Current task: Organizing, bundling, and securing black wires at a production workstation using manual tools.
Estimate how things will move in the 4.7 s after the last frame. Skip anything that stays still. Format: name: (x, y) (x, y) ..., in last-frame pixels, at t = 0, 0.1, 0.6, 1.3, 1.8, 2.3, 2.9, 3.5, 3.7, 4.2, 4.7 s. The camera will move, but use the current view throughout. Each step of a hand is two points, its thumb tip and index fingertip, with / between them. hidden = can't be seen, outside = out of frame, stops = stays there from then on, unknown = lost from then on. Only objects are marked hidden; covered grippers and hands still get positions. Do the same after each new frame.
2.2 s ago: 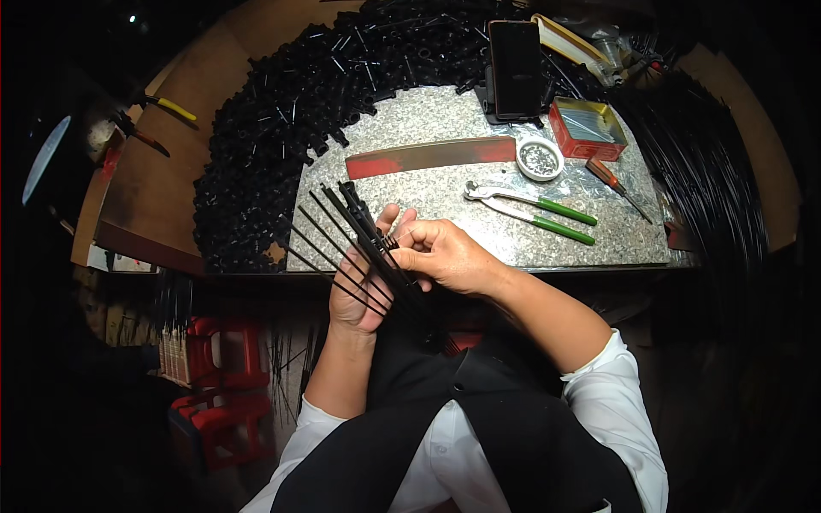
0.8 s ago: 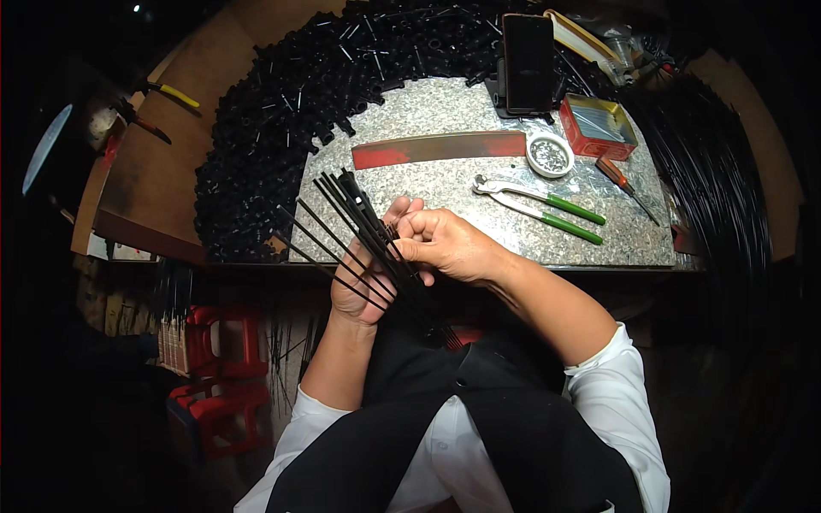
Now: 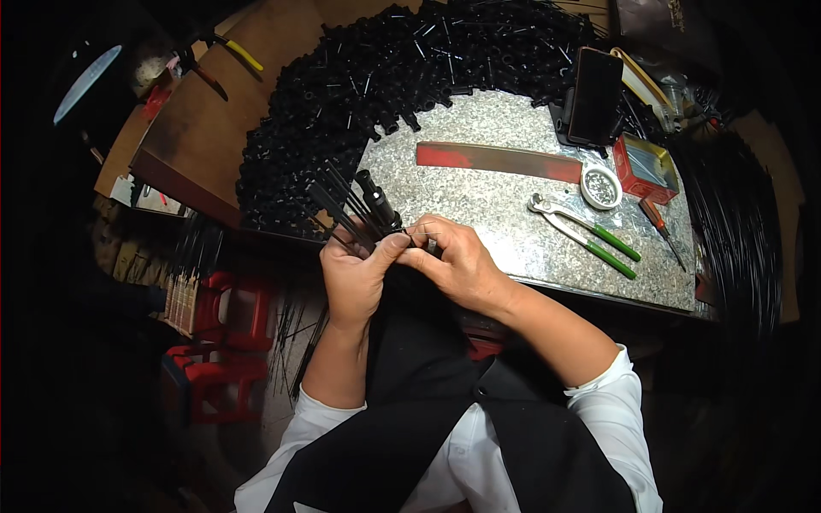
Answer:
bundle of black wire ribs: (376, 228) (377, 230) (377, 235) (382, 239) (376, 234) (349, 238) (353, 249) (351, 251) stops
left hand: (398, 231)/(388, 217) (402, 234)/(391, 223) (389, 243)/(381, 222) (385, 247)/(389, 221) (396, 242)/(376, 204) (376, 237)/(352, 213) (383, 247)/(364, 229) (383, 255)/(362, 236) (380, 254)/(359, 234) (378, 259)/(358, 241) (382, 259)/(366, 244)
right hand: (402, 254)/(421, 248) (403, 255)/(422, 250) (402, 264)/(417, 264) (403, 271)/(422, 270) (398, 255)/(415, 255) (386, 261)/(398, 257) (391, 268)/(400, 268) (388, 271)/(400, 267) stops

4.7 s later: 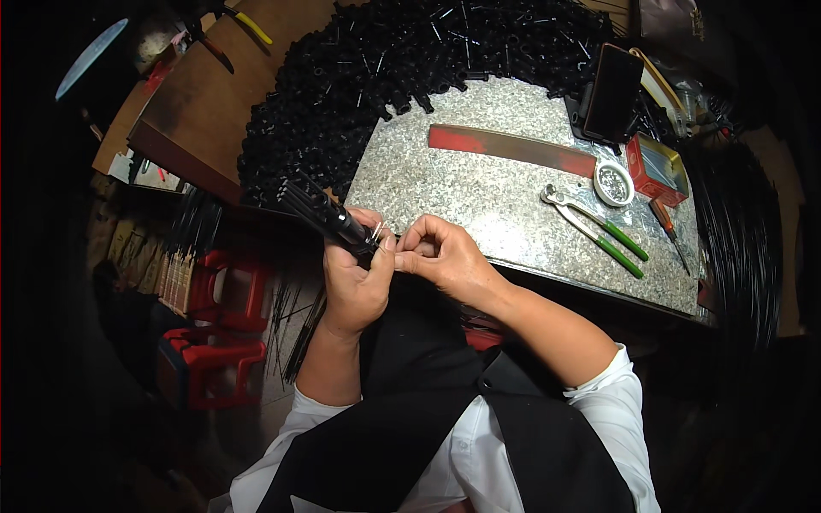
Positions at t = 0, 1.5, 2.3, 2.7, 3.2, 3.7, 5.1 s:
bundle of black wire ribs: (357, 237) (422, 243) (430, 256) (433, 246) (439, 242) (433, 242) (458, 260)
green-handled pincers: (594, 226) (570, 242) (533, 282) (528, 290) (528, 271) (531, 276) (554, 285)
left hand: (391, 241)/(375, 225) (479, 282)/(445, 232) (477, 312)/(464, 243) (481, 298)/(472, 253) (492, 290)/(474, 250) (479, 299)/(474, 254) (503, 314)/(467, 251)
right hand: (396, 260)/(408, 252) (594, 249)/(609, 236) (564, 293)/(568, 284) (543, 329)/(547, 298) (552, 299)/(562, 258) (546, 309)/(548, 258) (574, 290)/(593, 271)

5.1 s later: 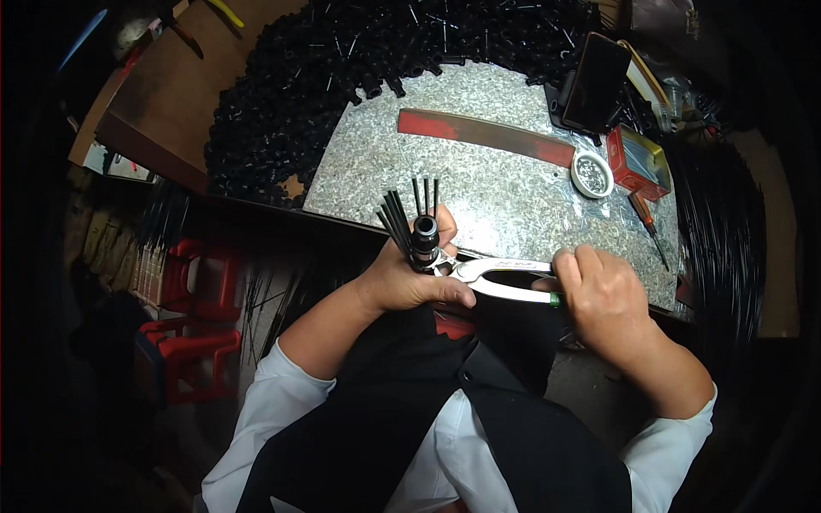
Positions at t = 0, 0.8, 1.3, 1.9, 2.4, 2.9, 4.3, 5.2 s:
bundle of black wire ribs: (423, 251) (356, 234) (382, 244) (396, 241) (342, 216) (362, 234) (389, 251) (419, 250)
green-handled pincers: (526, 280) (514, 264) (491, 298) (494, 290) (516, 271) (525, 243) (514, 288) (518, 296)
left hand: (470, 309)/(433, 242) (359, 288)/(387, 215) (443, 306)/(401, 226) (444, 302)/(410, 236) (346, 256)/(378, 219) (387, 286)/(393, 235) (434, 316)/(446, 247) (458, 318)/(466, 261)
right hand: (547, 284)/(568, 266) (523, 307)/(535, 290) (508, 337)/(516, 313) (534, 329)/(527, 308) (528, 306)/(544, 294) (552, 244)/(574, 226) (533, 328)/(544, 282) (540, 332)/(531, 284)

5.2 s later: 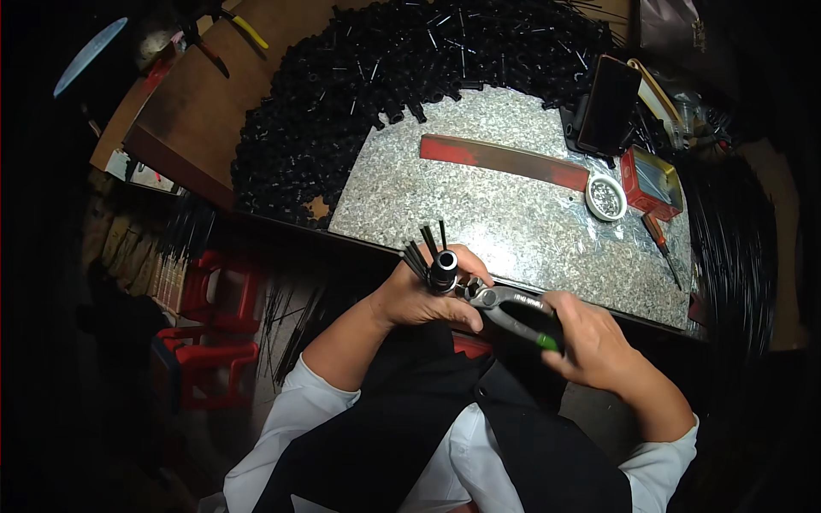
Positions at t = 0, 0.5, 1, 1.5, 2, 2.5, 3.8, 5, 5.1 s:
bundle of black wire ribs: (440, 273) (437, 267) (427, 268) (424, 274) (422, 269) (452, 272) (450, 292) (431, 279) (429, 281)
green-handled pincers: (532, 317) (516, 306) (560, 256) (575, 187) (574, 176) (555, 254) (548, 248) (516, 273) (512, 277)
left hand: (475, 337)/(484, 284) (466, 326)/(477, 262) (468, 318)/(461, 250) (470, 316)/(460, 252) (467, 305)/(455, 245) (498, 312)/(478, 248) (493, 334)/(487, 251) (463, 325)/(463, 240) (463, 325)/(460, 235)
right hand: (553, 351)/(546, 306) (534, 333)/(527, 305) (584, 267)/(586, 255) (602, 193)/(598, 193) (594, 190)/(598, 183) (498, 275)/(495, 272) (492, 263)/(491, 260) (460, 293)/(456, 288) (457, 294)/(452, 289)

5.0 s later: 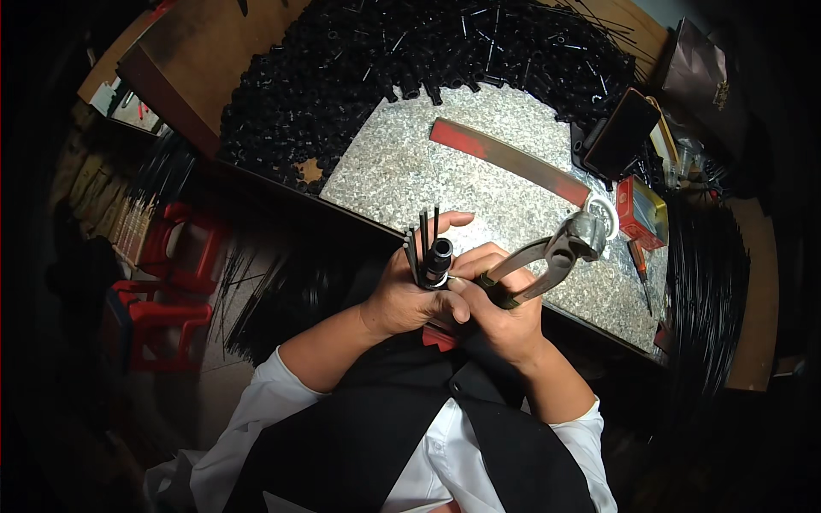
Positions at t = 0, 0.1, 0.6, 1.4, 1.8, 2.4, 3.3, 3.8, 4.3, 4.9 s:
bundle of black wire ribs: (432, 267) (430, 268) (382, 250) (404, 259) (410, 255) (411, 267) (370, 237) (621, 317) (473, 272) (498, 244)
green-handled pincers: (523, 274) (519, 278) (486, 267) (505, 295) (502, 296) (515, 320) (583, 276) stops
left hand: (464, 320)/(467, 231) (464, 320)/(465, 226) (411, 313)/(444, 223) (444, 324)/(467, 259) (459, 313)/(463, 250) (458, 316)/(465, 288) (227, 167)/(316, 152) (491, 329)/(491, 341) (532, 202)/(533, 150) (477, 164)/(457, 158)
right hand: (459, 285)/(457, 280) (456, 286)/(454, 280) (473, 311)/(478, 270) (535, 308)/(508, 262) (525, 315)/(504, 263) (534, 331)/(509, 286) (457, 364)/(444, 324) (588, 337)/(587, 314) (445, 333)/(454, 318) (489, 235)/(513, 237)

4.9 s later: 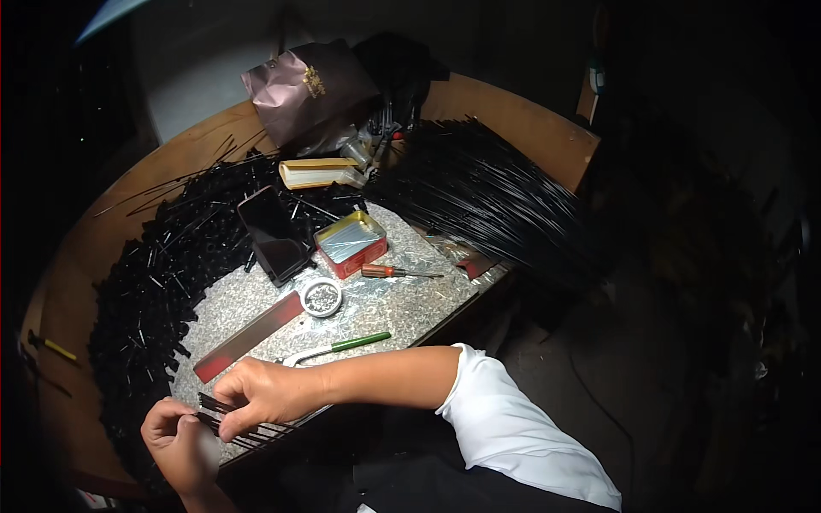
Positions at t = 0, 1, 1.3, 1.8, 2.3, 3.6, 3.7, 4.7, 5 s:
bundle of black wire ribs: (244, 428) (248, 397) (249, 397) (245, 404) (237, 414) (240, 408) (240, 408) (230, 418) (230, 422)
small black plastic cap: hidden hidden (162, 408) (145, 394) (171, 393) (179, 380) (180, 380) (183, 386) (186, 397)
left hand: (190, 413)/(187, 416) (154, 410)/(149, 405) (167, 414)/(160, 408) (149, 400)/(143, 389) (168, 398)/(155, 380) (187, 391)/(175, 365) (188, 392)/(176, 365) (182, 396)/(175, 371) (183, 404)/(179, 382)
right hand: (227, 436)/(246, 416) (235, 381)/(234, 370) (233, 376)/(233, 368) (229, 387)/(231, 379) (222, 402)/(221, 394) (219, 393)/(208, 383) (219, 393)/(208, 383) (209, 399)/(211, 399) (215, 403)/(209, 405)

